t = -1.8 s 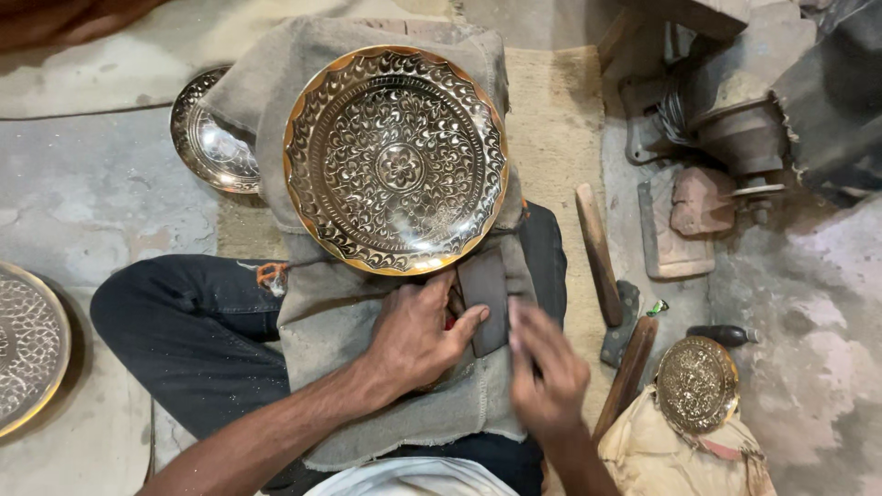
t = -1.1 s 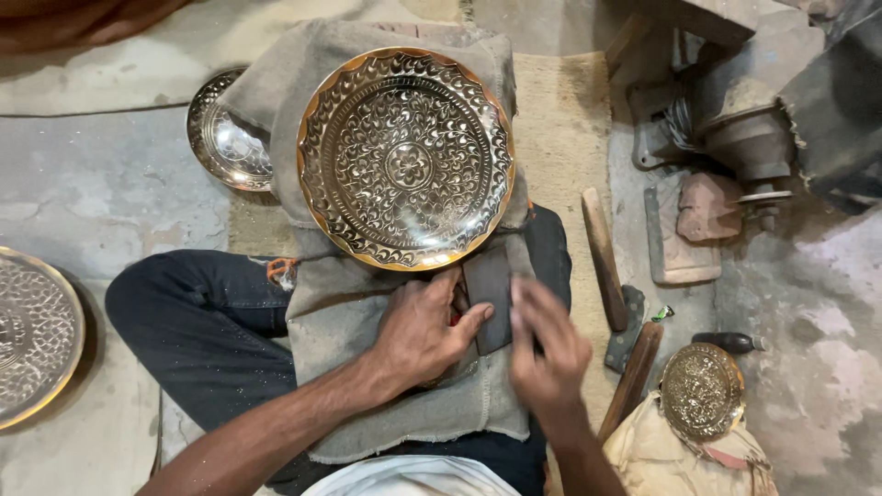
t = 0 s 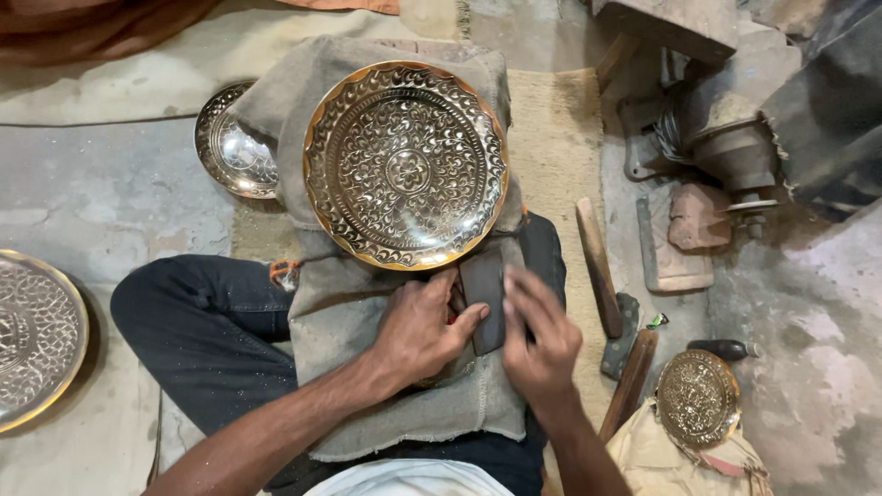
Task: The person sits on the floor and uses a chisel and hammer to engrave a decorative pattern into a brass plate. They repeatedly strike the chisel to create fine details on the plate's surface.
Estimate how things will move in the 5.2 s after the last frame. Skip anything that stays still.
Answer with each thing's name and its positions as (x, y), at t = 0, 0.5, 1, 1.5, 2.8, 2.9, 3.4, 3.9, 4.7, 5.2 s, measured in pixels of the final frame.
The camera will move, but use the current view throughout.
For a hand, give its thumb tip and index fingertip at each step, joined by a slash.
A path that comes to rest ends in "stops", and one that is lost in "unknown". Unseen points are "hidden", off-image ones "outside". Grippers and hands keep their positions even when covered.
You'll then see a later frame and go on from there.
slim steel chisel: hidden hidden hidden (535, 331) (525, 313) (524, 311) hidden hidden (524, 307) hidden

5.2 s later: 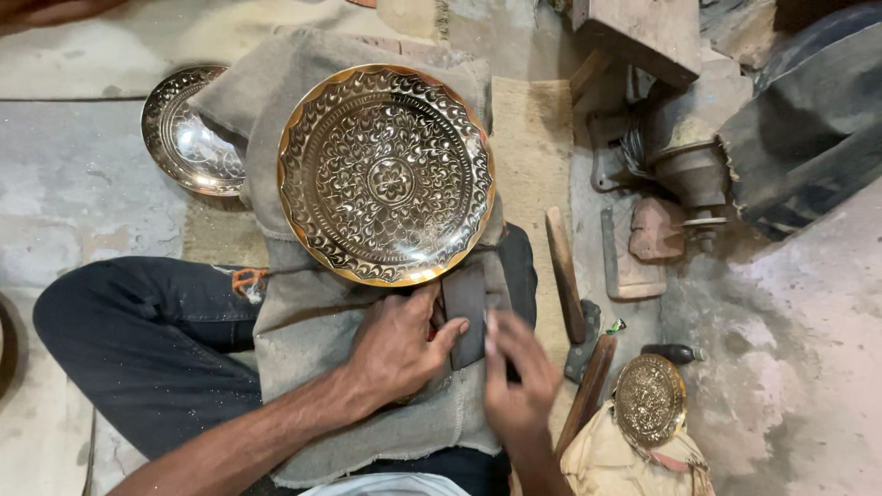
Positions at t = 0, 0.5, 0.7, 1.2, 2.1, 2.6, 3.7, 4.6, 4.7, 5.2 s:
dark rectangular sharpening stone: (464, 313) (464, 313) (461, 312) (460, 312) (457, 313) (460, 313) outside (75, 495) stops
slim steel chisel: hidden hidden hidden (500, 374) (491, 336) (499, 368) (524, 309) (533, 236) (534, 223) (552, 188)
left hand: (464, 326)/(444, 290) (464, 326)/(443, 289) (463, 324)/(443, 293) (457, 326)/(437, 301) (460, 325)/(443, 295) (457, 327)/(436, 294) outside (69, 253)/outside (82, 242)/outside (226, 82)/(216, 49)
right hand: (490, 331)/(490, 317) (488, 331)/(486, 319) (486, 319)/(486, 305) (481, 335)/(477, 313) (479, 328)/(478, 311) (477, 329)/(475, 311) (511, 299)/(514, 283) (508, 212)/(517, 181) (501, 201)/(516, 168) (538, 166)/(519, 141)

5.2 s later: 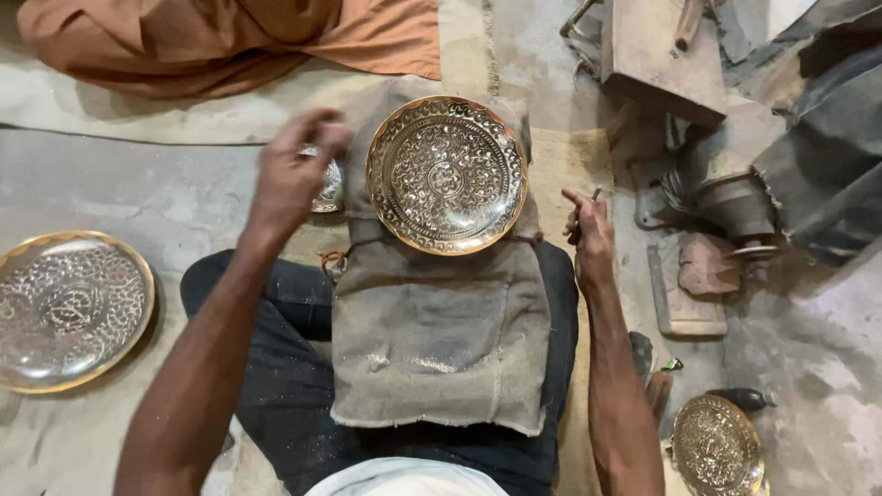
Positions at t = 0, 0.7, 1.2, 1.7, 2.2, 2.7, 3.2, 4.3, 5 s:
engraved brass plate with scalloped gold rim: (446, 176) (442, 287) (449, 295) stops
slim steel chisel: (588, 214) (549, 196) (605, 298) (634, 297) (661, 296) (528, 388) (414, 310) (480, 327) (459, 310)
flat wooden striking stick: (611, 307) (611, 307) (611, 307) (611, 307) (611, 307) (611, 307) (609, 302) (525, 358) (519, 289)
black cord with orange ties: (441, 258) (467, 258) (487, 259) (485, 230) (483, 250) (450, 261) stops
left hand: (344, 125)/(337, 109) (370, 263)/(366, 248) (404, 243)/(406, 220) (397, 236)/(400, 221) (398, 250)/(405, 221) (486, 401)/(506, 363) (431, 342)/(430, 312) (454, 351)/(492, 328) (453, 338)/(468, 297)
right hand: (574, 193)/(559, 177) (522, 194)/(526, 200) (563, 330)/(616, 311) (577, 235)/(582, 274) (634, 288)/(638, 251) (573, 365)/(590, 292) (599, 324)/(623, 315) (538, 422)/(554, 390) (551, 378)/(556, 324)

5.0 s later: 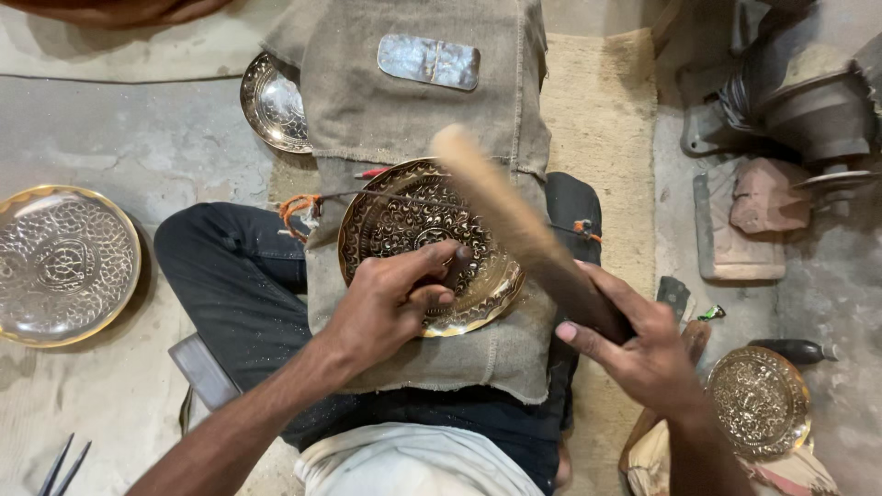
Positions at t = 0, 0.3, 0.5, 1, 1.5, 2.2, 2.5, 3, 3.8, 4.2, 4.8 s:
slim steel chisel: (456, 262) (442, 273) (443, 264) (458, 263) (446, 270) (469, 265) (347, 211) (214, 201) (146, 203) (136, 197) (127, 184)
flat wooden striking stick: (532, 234) (487, 250) (497, 236) (529, 205) (503, 251) (544, 240) (570, 355) (623, 364) (606, 314) (617, 295) (542, 320)
left hand: (450, 293)/(467, 246) (446, 285)/(452, 266) (447, 288)/(459, 252) (442, 288)/(459, 246) (454, 292)/(465, 260) (452, 295)/(470, 254) (372, 248)/(360, 209) (236, 222)/(209, 181) (177, 195)/(142, 162) (163, 183)/(129, 151) (151, 175)/(118, 146)
right hand: (567, 336)/(575, 273) (551, 330)/(546, 266) (559, 319)/(554, 262) (581, 310)/(595, 240) (566, 337)/(563, 271) (597, 336)/(603, 273) (633, 431)/(621, 357) (691, 428)/(666, 373) (682, 403)/(674, 335) (653, 390)/(652, 338) (609, 391)/(598, 332)

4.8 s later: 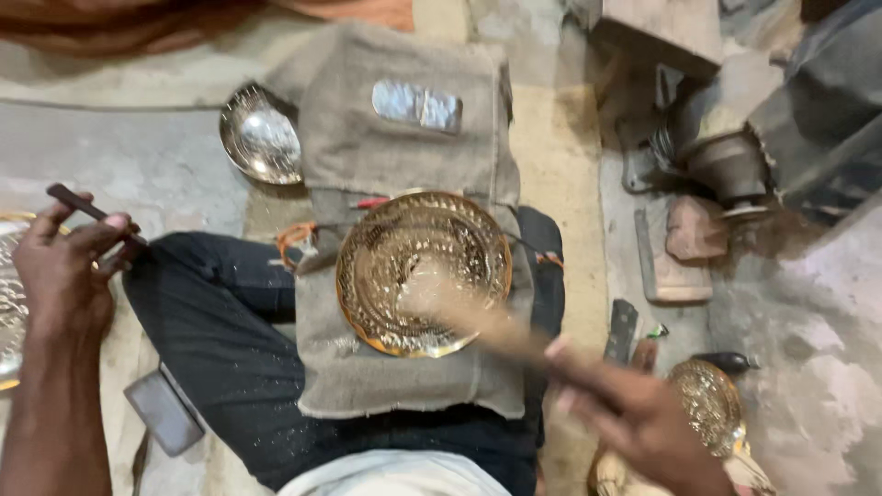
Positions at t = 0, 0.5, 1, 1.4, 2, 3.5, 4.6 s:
slim steel chisel: (95, 214) (65, 198) (62, 194) (72, 190) (115, 182) (172, 200) (385, 280)
flat wooden striking stick: (513, 340) (488, 336) (469, 340) (501, 281) (481, 315) (491, 340) (595, 335)
left hand: (123, 205)/(87, 175) (100, 205)/(59, 168) (91, 206)/(50, 169) (107, 209)/(68, 169) (148, 203)/(114, 150) (206, 235)/(177, 172) (409, 304)/(399, 271)
right hand: (575, 403)/(563, 349) (540, 395)/(532, 333) (529, 388)/(514, 331) (541, 354)/(539, 299) (529, 366)/(522, 308) (557, 385)/(536, 328) (665, 409)/(643, 346)

